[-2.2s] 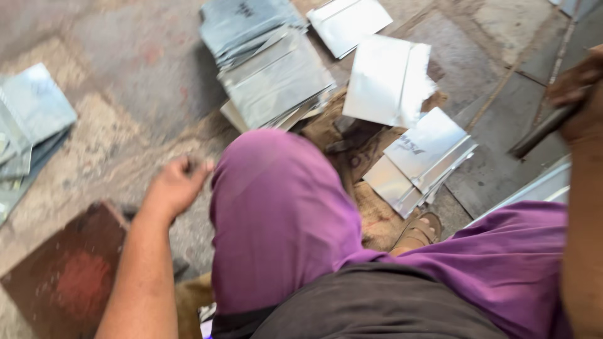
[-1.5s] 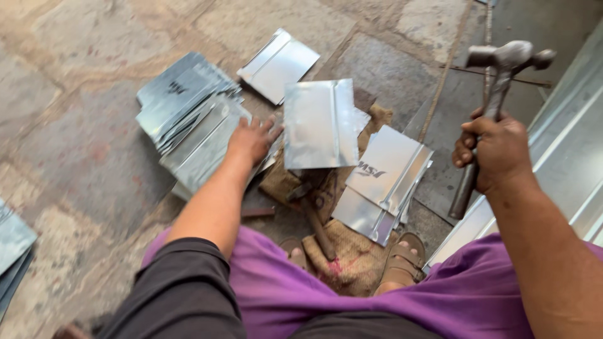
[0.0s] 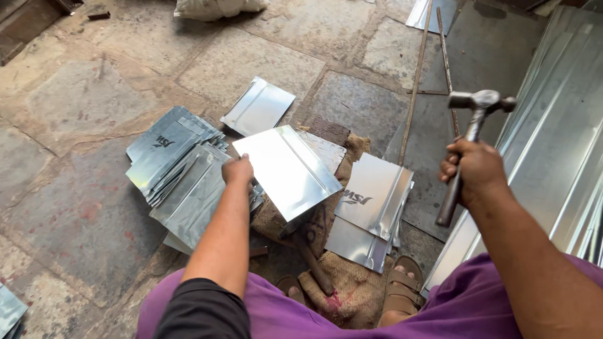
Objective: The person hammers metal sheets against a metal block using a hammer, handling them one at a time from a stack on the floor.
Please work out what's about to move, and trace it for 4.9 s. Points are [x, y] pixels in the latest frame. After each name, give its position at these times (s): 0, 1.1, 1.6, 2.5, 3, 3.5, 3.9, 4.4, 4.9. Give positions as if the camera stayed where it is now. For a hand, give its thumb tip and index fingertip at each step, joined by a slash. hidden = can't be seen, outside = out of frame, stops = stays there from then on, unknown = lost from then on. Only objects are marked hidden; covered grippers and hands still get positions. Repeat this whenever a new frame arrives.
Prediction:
ball-peen hammer: [472, 135] [343, 178] [380, 172] [339, 168] [337, 166] [330, 183] [388, 172] [405, 143] [359, 123]
plain seamed metal sheet: [287, 171] [291, 158] [291, 159] [292, 160] [292, 162] [293, 163] stops
left hand: [246, 156]/[247, 162] [275, 158]/[252, 168] [275, 157]/[254, 167] [276, 157]/[253, 165] [276, 159]/[255, 166] [277, 161]/[254, 167] [277, 162]/[256, 168] stops
right hand: [454, 146]/[458, 144] [347, 195]/[350, 192] [353, 184]/[356, 180] [350, 193]/[349, 183] [347, 186]/[350, 185] [342, 199]/[347, 198] [355, 175]/[357, 178] [364, 166]/[367, 163] [352, 156]/[356, 156]

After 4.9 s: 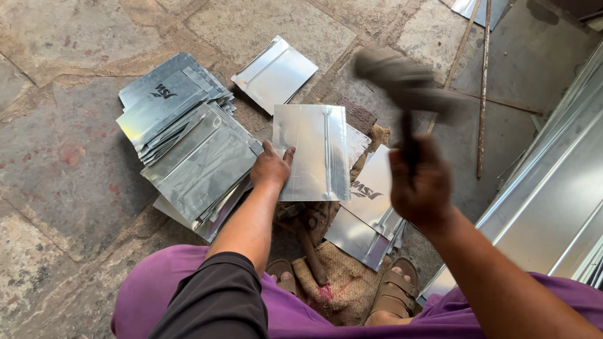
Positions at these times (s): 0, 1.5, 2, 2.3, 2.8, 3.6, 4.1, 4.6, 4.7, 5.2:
ball-peen hammer: [408, 122] [351, 170] [371, 162] [397, 111] [366, 141] [416, 113] [377, 115] [372, 128] [401, 100] [370, 119]
plain seamed metal sheet: [311, 153] [312, 160] [314, 162] [314, 163] [313, 163] [314, 168] [313, 168] [312, 170] stops
left hand: [293, 150]/[267, 147] [296, 157]/[267, 151] [297, 158]/[268, 151] [297, 160]/[269, 154] [296, 162]/[268, 154] [297, 165]/[270, 159] [297, 166]/[267, 156] stops
right hand: [392, 159]/[396, 160] [362, 181]/[366, 180] [371, 174]/[375, 177] [392, 144]/[395, 147] [371, 162]/[373, 162] [391, 146]/[394, 147] [377, 148]/[380, 146] [376, 151]/[377, 151] [390, 137]/[393, 138] [374, 147]/[377, 145]

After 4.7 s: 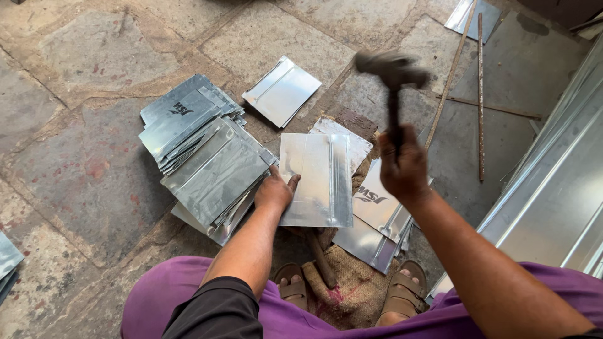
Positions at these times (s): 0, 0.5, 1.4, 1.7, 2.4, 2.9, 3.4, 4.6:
ball-peen hammer: [394, 108] [366, 128] [373, 151] [381, 109] [366, 129] [401, 115] [496, 113] [347, 184]
plain seamed metal sheet: [316, 180] [314, 183] [315, 184] [314, 185] [314, 185] [317, 180] [319, 150] [305, 148]
left hand: [299, 177]/[269, 167] [298, 179]/[268, 169] [299, 180]/[269, 169] [298, 180]/[270, 169] [297, 182]/[270, 173] [294, 169]/[294, 174] [285, 153]/[288, 149] [288, 151]/[268, 165]
right hand: [385, 144]/[389, 145] [372, 154]/[374, 153] [369, 166]/[374, 163] [380, 141]/[383, 140] [362, 154]/[371, 152] [388, 128]/[389, 141] [474, 114]/[469, 133] [360, 189]/[366, 187]

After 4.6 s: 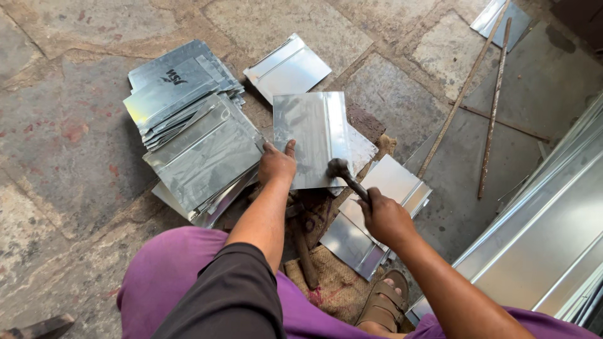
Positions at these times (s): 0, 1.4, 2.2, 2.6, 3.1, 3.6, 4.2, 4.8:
ball-peen hammer: [354, 186] [417, 142] [430, 185] [450, 129] [390, 144] [365, 159] [357, 155] [365, 147]
plain seamed metal sheet: [312, 139] [317, 146] [319, 148] [319, 150] [318, 154] [317, 158] stops
left hand: [294, 140]/[270, 151] [298, 146]/[274, 153] [301, 149]/[276, 153] [300, 151]/[274, 154] [298, 154]/[275, 157] [297, 155]/[274, 160] stops
right hand: [367, 193]/[373, 191] [400, 171]/[405, 168] [394, 182]/[395, 181] [417, 160]/[421, 157] [390, 169]/[391, 169] [370, 178]/[372, 176] [366, 177]/[368, 176] [369, 168]/[369, 173]

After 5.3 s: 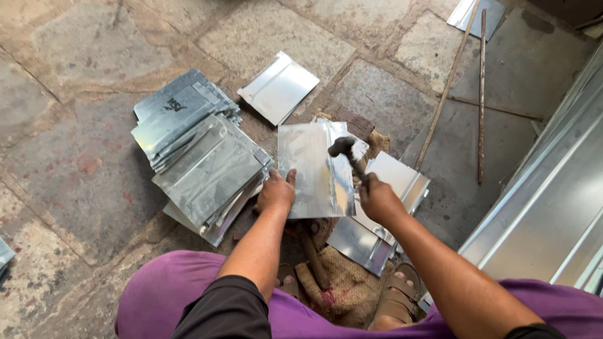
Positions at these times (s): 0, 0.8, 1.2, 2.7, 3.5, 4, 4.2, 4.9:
ball-peen hammer: [356, 166] [375, 127] [359, 161] [375, 152] [367, 196] [335, 138] stops
plain seamed metal sheet: [316, 169] [318, 176] [318, 175] [323, 184] [242, 175] hidden hidden hidden
left hand: [296, 171]/[276, 178] [295, 174]/[275, 181] [295, 175]/[274, 181] [292, 182]/[271, 182] [185, 141]/[193, 148] [72, 130]/[90, 130] [136, 100]/[146, 104] [236, 103]/[233, 105]
right hand: [362, 177]/[367, 176] [370, 151]/[376, 147] [361, 167]/[365, 165] [355, 163]/[362, 159] [341, 179]/[348, 157] [358, 169]/[370, 152] [361, 175]/[373, 160] [382, 185]/[384, 186]

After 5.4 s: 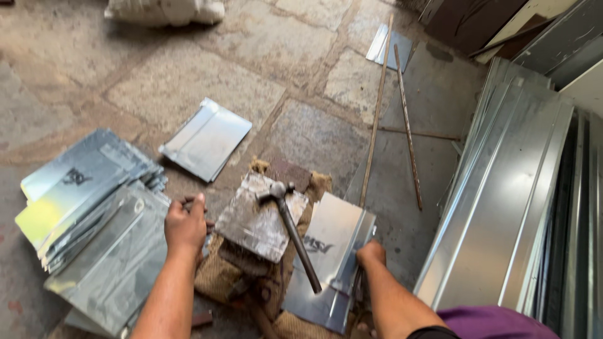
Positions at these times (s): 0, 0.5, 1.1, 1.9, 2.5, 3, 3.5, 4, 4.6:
ball-peen hammer: [293, 229] [293, 229] [293, 229] [293, 229] [290, 236] [305, 254] [371, 276] [328, 228] [303, 241]
seamed metal sheet with JSW logo: [334, 241] [338, 240] [384, 209] [276, 196] [222, 208] [218, 203] [220, 203] [228, 204] [232, 204]
left hand: [202, 195]/[200, 199] [212, 195]/[208, 198] [250, 181]/[249, 183] [247, 198]/[225, 207] [197, 214]/[177, 220] [195, 211]/[182, 219] [197, 211]/[183, 218] [204, 211]/[187, 217] [211, 212]/[194, 217]
right hand: [363, 251]/[368, 245] [364, 244]/[373, 235] [390, 193]/[401, 182] [338, 205]/[344, 195] [308, 240]/[312, 239] [333, 247]/[332, 241] [346, 232]/[350, 232] [357, 211]/[364, 208] [330, 237]/[330, 224]

